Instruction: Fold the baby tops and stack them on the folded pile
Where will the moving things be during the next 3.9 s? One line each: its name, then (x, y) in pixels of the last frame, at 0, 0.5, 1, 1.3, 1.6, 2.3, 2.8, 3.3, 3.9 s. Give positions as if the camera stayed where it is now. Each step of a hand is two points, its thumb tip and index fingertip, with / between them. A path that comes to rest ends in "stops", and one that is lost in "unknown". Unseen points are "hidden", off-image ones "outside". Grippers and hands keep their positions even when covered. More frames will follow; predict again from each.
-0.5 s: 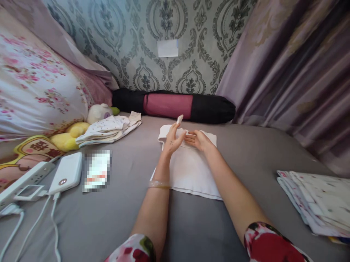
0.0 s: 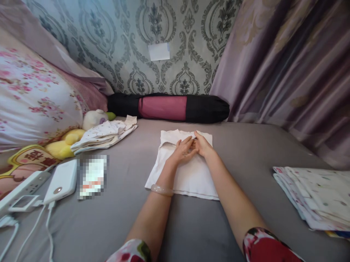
left hand: (197, 150)/(196, 140) (168, 147)/(172, 136) (167, 150)/(172, 142) (172, 144)/(173, 143) (171, 144)/(170, 139) (164, 143)/(161, 140) (160, 143)/(158, 140) (155, 141)/(155, 138) (154, 142)/(155, 139)
right hand: (194, 132)/(190, 137) (193, 140)/(193, 135) (201, 145)/(201, 142) (206, 145)/(206, 140) (195, 139)/(197, 133) (192, 141)/(196, 136) (179, 142)/(181, 137) (168, 140)/(169, 135) (160, 140)/(164, 133)

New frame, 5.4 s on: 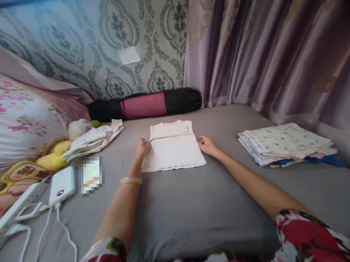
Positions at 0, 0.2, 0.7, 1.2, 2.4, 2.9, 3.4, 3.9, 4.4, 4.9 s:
white long-sleeved baby top: (173, 146) (172, 146) (172, 145) (171, 147) (171, 136) (171, 131) stops
left hand: (149, 142)/(145, 140) (148, 148)/(144, 146) (151, 162)/(146, 155) (148, 173)/(149, 164) (146, 134)/(148, 135) (149, 128)/(150, 128) (151, 124)/(151, 125) (152, 127)/(150, 128) (152, 140)/(148, 144) (148, 142)/(149, 143)
right hand: (199, 143)/(198, 138) (198, 146)/(198, 142) (199, 155)/(199, 151) (201, 166)/(198, 160) (195, 130)/(195, 131) (190, 122)/(192, 123) (189, 120)/(191, 121) (190, 121)/(193, 122) (194, 132)/(196, 136) (194, 135)/(196, 138)

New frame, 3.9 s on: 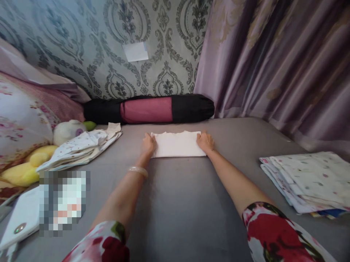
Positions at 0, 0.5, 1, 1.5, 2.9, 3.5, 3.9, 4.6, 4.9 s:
left hand: (153, 137)/(151, 138) (152, 156)/(147, 159) (148, 156)/(148, 157) (145, 156)/(146, 156) (164, 141)/(160, 138) (161, 143)/(157, 137) (167, 142)/(163, 138) (173, 144)/(171, 138) (174, 143)/(172, 137)
right hand: (199, 134)/(202, 135) (203, 149)/(206, 154) (204, 153)/(205, 156) (205, 152)/(206, 156) (188, 142)/(190, 136) (191, 140)/(193, 134) (186, 141)/(188, 135) (181, 142)/(182, 136) (179, 141)/(179, 135)

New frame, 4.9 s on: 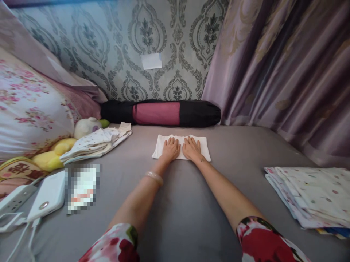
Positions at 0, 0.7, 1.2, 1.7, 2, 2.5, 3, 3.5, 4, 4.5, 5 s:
left hand: (179, 145)/(178, 140) (165, 146)/(165, 145) (157, 146)/(157, 145) (153, 147)/(154, 143) (152, 147)/(153, 143) (148, 146)/(151, 142) (148, 144)/(151, 142) (162, 150)/(164, 145) stops
right hand: (184, 144)/(185, 138) (177, 143)/(178, 138) (171, 143)/(173, 138) (165, 140)/(168, 137) (162, 140)/(167, 136) (156, 141)/(159, 136) (152, 146)/(155, 140) (166, 151)/(168, 144) (175, 150)/(178, 143) (184, 147)/(187, 141) (195, 143)/(200, 139)

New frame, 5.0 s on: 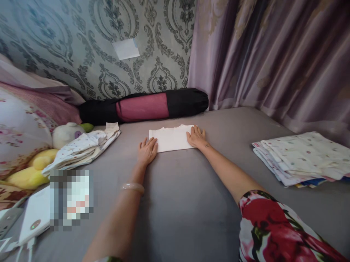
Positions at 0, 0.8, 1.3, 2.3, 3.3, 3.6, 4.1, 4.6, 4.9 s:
white long-sleeved baby top: (174, 138) (174, 138) (174, 138) (174, 136) (178, 151) stops
left hand: (156, 144)/(157, 139) (156, 144)/(157, 140) (155, 132)/(157, 129) (151, 128)/(155, 126) (148, 158)/(157, 154) (148, 170)/(158, 165) (174, 152)/(171, 144) (173, 150)/(168, 142) (171, 149)/(164, 142)
right hand: (187, 132)/(192, 127) (181, 130)/(181, 126) (189, 128)/(187, 125) (190, 123)/(188, 122) (205, 151)/(196, 151) (206, 158)/(195, 158) (177, 152)/(174, 143) (178, 149)/(176, 142) (181, 148)/(179, 140)

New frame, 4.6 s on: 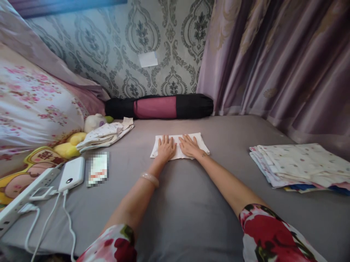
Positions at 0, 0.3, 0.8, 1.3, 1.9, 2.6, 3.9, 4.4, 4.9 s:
left hand: (176, 144)/(172, 138) (174, 144)/(169, 138) (169, 143)/(165, 139) (162, 149)/(159, 144) (160, 151)/(158, 144) (157, 150)/(156, 145) (151, 148)/(151, 143) (144, 146)/(145, 143) (144, 146)/(145, 143)
right hand: (180, 144)/(179, 139) (183, 144)/(182, 138) (189, 141)/(192, 136) (192, 141)/(195, 136) (185, 141)/(187, 135) (178, 142)/(179, 136) (158, 142)/(161, 137) (152, 143)/(154, 137) (154, 151)/(156, 143)

